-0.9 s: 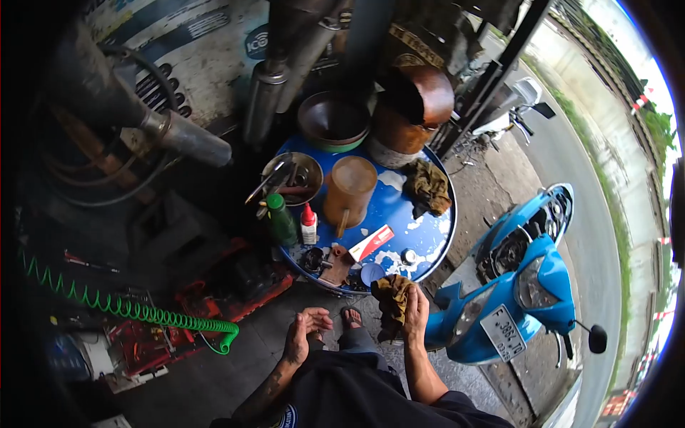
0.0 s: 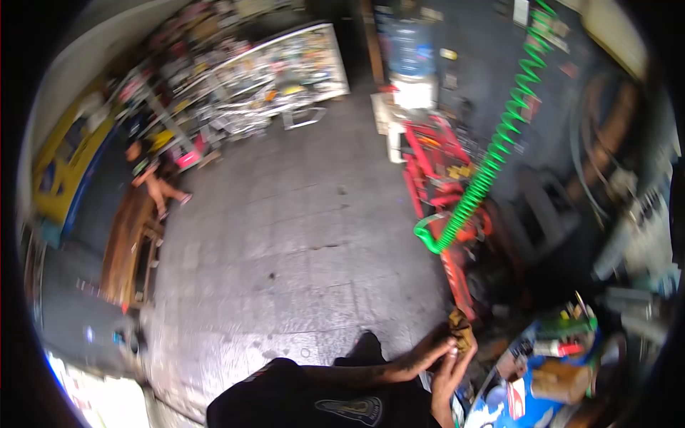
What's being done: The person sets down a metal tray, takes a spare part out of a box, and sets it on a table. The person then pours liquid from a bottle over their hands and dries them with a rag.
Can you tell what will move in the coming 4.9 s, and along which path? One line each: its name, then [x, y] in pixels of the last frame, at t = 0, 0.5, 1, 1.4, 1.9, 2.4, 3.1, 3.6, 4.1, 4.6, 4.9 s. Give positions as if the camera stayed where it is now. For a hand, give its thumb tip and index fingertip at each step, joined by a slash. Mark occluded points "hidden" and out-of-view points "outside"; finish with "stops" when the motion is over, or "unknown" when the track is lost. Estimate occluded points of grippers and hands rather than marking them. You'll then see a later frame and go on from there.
dirty yellow-brown rag: [460, 327] [323, 328] [295, 316] [332, 328] [458, 400] hidden outside outside hidden hidden hidden
left hand: [454, 338]/[462, 326] [353, 311]/[368, 298] [325, 294]/[337, 298] [350, 312]/[361, 316] [316, 310]/[314, 315] [324, 322]/[321, 325] [319, 337]/[316, 339] [323, 339]/[321, 339] [306, 324]/[308, 328] [310, 270]/[313, 275] [306, 240]/[309, 246]
right hand: [454, 349]/[469, 332] [351, 336]/[369, 318] [335, 328]/[360, 310] [360, 321]/[370, 309] [456, 389]/[467, 393] unknown

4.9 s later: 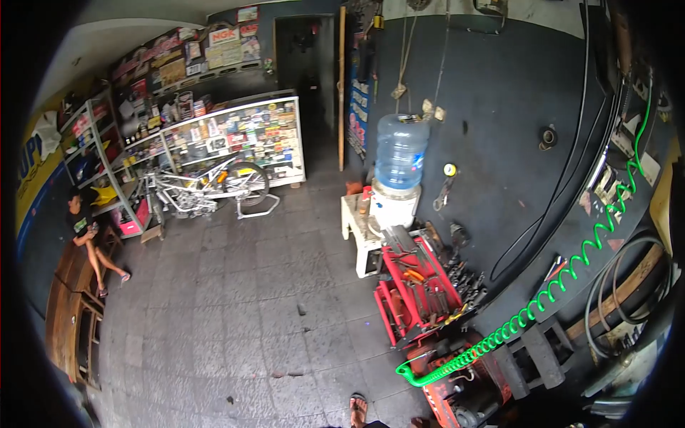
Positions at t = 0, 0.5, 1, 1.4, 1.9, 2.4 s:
left hand: [282, 407]/[285, 409] [302, 345]/[304, 343] [302, 303]/[305, 305] [300, 285]/[301, 289] [314, 272]/[313, 278] [303, 234]/[300, 240]
right hand: [407, 399]/[407, 400] [400, 345]/[397, 338] [344, 322]/[340, 321] [342, 240]/[349, 232] [365, 219]/[374, 216] [340, 217]/[341, 206]

